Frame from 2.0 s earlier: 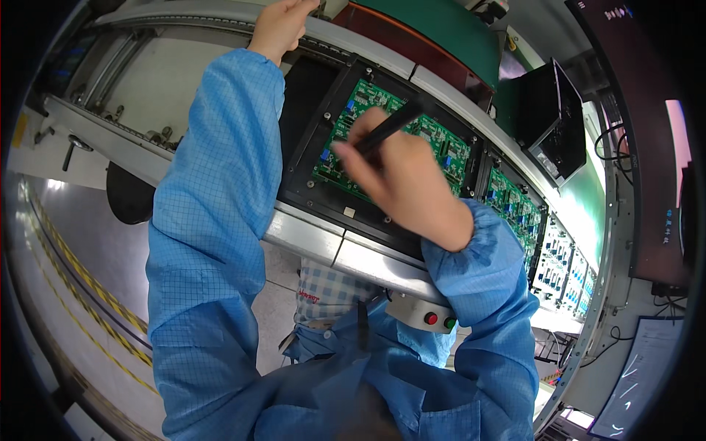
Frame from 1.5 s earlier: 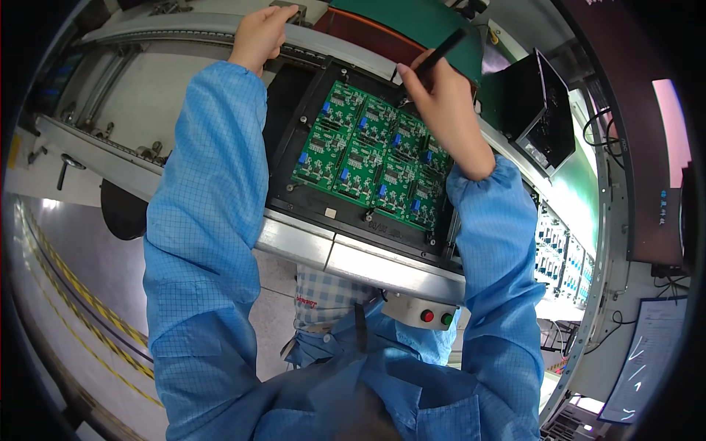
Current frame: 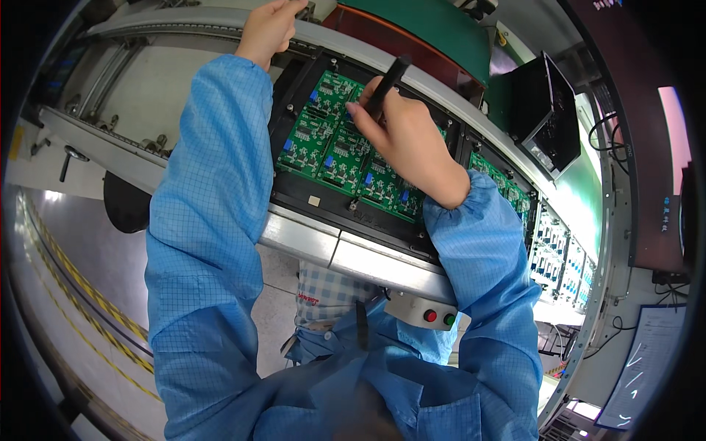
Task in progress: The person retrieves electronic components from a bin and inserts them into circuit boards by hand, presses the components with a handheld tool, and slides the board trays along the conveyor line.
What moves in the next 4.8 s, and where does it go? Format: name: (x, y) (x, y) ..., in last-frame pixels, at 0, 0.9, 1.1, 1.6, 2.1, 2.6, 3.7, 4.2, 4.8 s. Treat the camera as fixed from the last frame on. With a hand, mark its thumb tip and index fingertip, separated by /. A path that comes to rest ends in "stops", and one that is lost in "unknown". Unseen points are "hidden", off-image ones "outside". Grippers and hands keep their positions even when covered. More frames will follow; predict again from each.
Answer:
black handheld pressing tool: (383, 89) (378, 122) (416, 80) (406, 61) (424, 71) (383, 87) (342, 134) (404, 51) (431, 68)
left hand: (298, 2)/(291, 17) outside/(278, 14) outside/(251, 5) outside/(246, 14) outside/(234, 17) outside/(233, 17) outside/(217, 11) outside/(212, 8) outside/(207, 6)
right hand: (350, 110)/(366, 100) (328, 145)/(346, 138) (356, 99)/(369, 99) (370, 75)/(385, 74) (391, 80)/(403, 84) (348, 107)/(364, 101) (308, 149)/(325, 142) (375, 59)/(389, 61) (397, 74)/(406, 79)

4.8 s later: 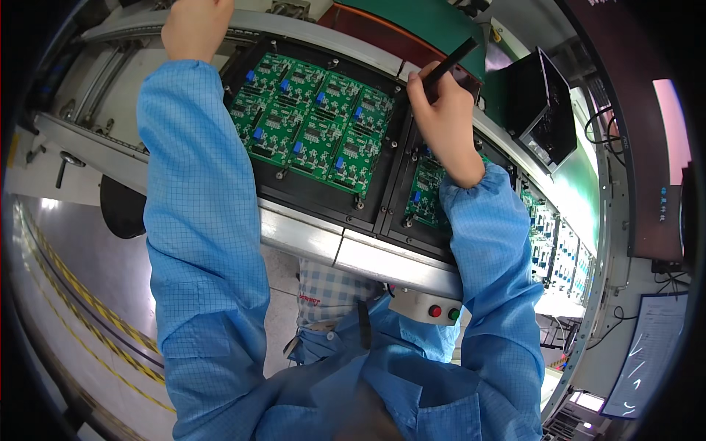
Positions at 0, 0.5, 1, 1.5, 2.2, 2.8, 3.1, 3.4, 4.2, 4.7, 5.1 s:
black handheld pressing tool: (441, 68) (388, 83) (363, 111) (387, 101) (371, 98) (466, 60) (447, 68) (447, 76) (431, 104) (404, 127) (429, 128)
right hand: (408, 74)/(417, 79) (363, 96)/(375, 94) (325, 128)/(338, 123) (346, 119)/(362, 119) (339, 120)/(353, 119) (417, 57)/(429, 63) (416, 72)/(428, 75) (412, 81)/(424, 82) (399, 110)/(411, 111) (363, 142)/(379, 133) (392, 141)/(404, 143)

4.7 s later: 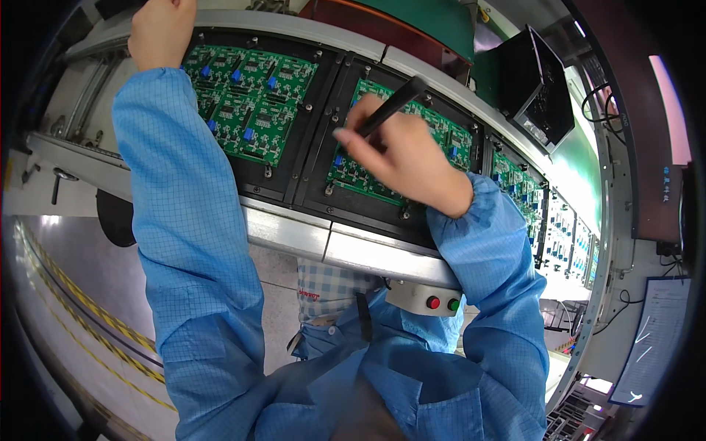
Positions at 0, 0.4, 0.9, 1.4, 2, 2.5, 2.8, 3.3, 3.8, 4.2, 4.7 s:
black handheld pressing tool: (385, 112) (412, 111) (419, 108) (421, 51) (448, 70) (407, 87) (393, 86) (420, 98) (385, 134) (444, 54) (414, 61)
right hand: (342, 132)/(359, 121) (374, 128)/(387, 129) (364, 122)/(377, 122) (393, 60)/(407, 59) (416, 74)/(426, 78) (374, 103)/(389, 99) (361, 107)/(377, 100) (367, 117)/(382, 117) (337, 157)/(352, 149) (408, 62)/(417, 64) (380, 75)/(393, 72)

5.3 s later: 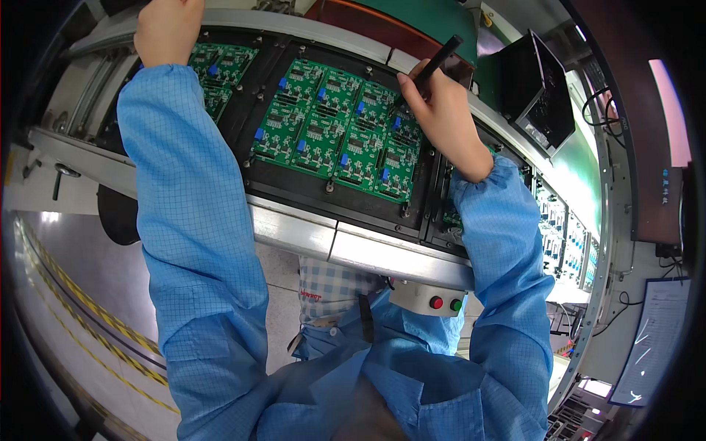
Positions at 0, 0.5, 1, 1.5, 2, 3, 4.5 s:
black handheld pressing tool: (428, 71) (401, 85) (357, 119) (400, 109) (413, 89) (432, 51) (372, 98)
right hand: (399, 77)/(412, 78) (365, 101)/(379, 95) (329, 140)/(345, 130) (364, 129)/(379, 126) (360, 106)/(370, 105) (388, 66)/(399, 69) (337, 85)/(342, 80)

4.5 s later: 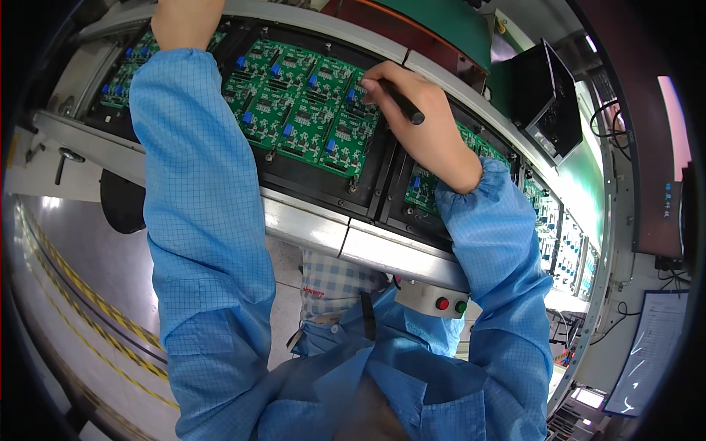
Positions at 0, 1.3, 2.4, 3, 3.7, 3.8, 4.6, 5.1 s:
black handheld pressing tool: (399, 100) (410, 76) (576, 101) (555, 90) (529, 79) (524, 77) (479, 54) (481, 51)
left hand: outside outside outside (394, 236)/(415, 226) (390, 228)/(410, 221) (393, 229)/(413, 222) (403, 230)/(421, 219) (405, 235)/(416, 228)
right hand: (368, 85)/(371, 81) (359, 90)/(377, 90) (561, 105)/(563, 97) (538, 110)/(539, 105) (528, 93)/(536, 93) (526, 90)/(534, 90) (486, 68)/(481, 50) (484, 67)/(491, 62)

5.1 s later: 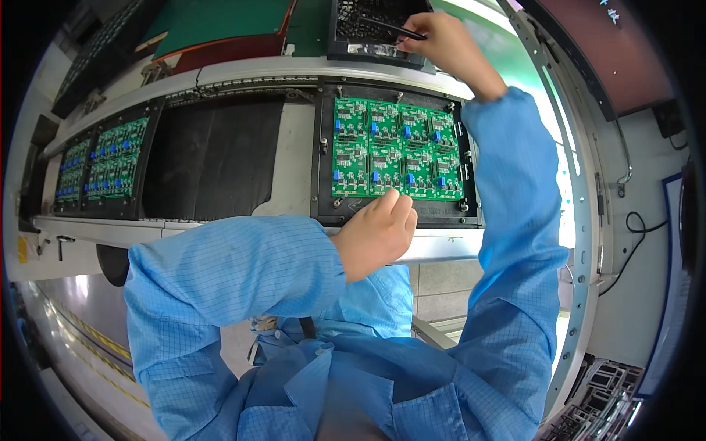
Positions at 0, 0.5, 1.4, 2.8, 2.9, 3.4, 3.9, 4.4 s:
black handheld pressing tool: (395, 30) (427, 146) (387, 182) hidden hidden hidden hidden (461, 127)
small black electronic component: hidden hidden hidden (348, 186) (346, 187) (342, 188) (339, 186) (332, 187)
left hand: (387, 230)/(395, 219) (376, 216)/(370, 207) (364, 14)/(363, 9) (341, 188)/(352, 179) (338, 188)/(351, 179) (330, 189)/(341, 182) (333, 190)/(341, 180) (371, 27)/(369, 23)
right hand: (403, 44)/(408, 36) (422, 160)/(427, 150) (392, 191)/(396, 178) (386, 26)/(386, 23) (387, 29)/(386, 26) (387, 30)/(388, 28) (399, 24)/(398, 22) (457, 136)/(458, 135)

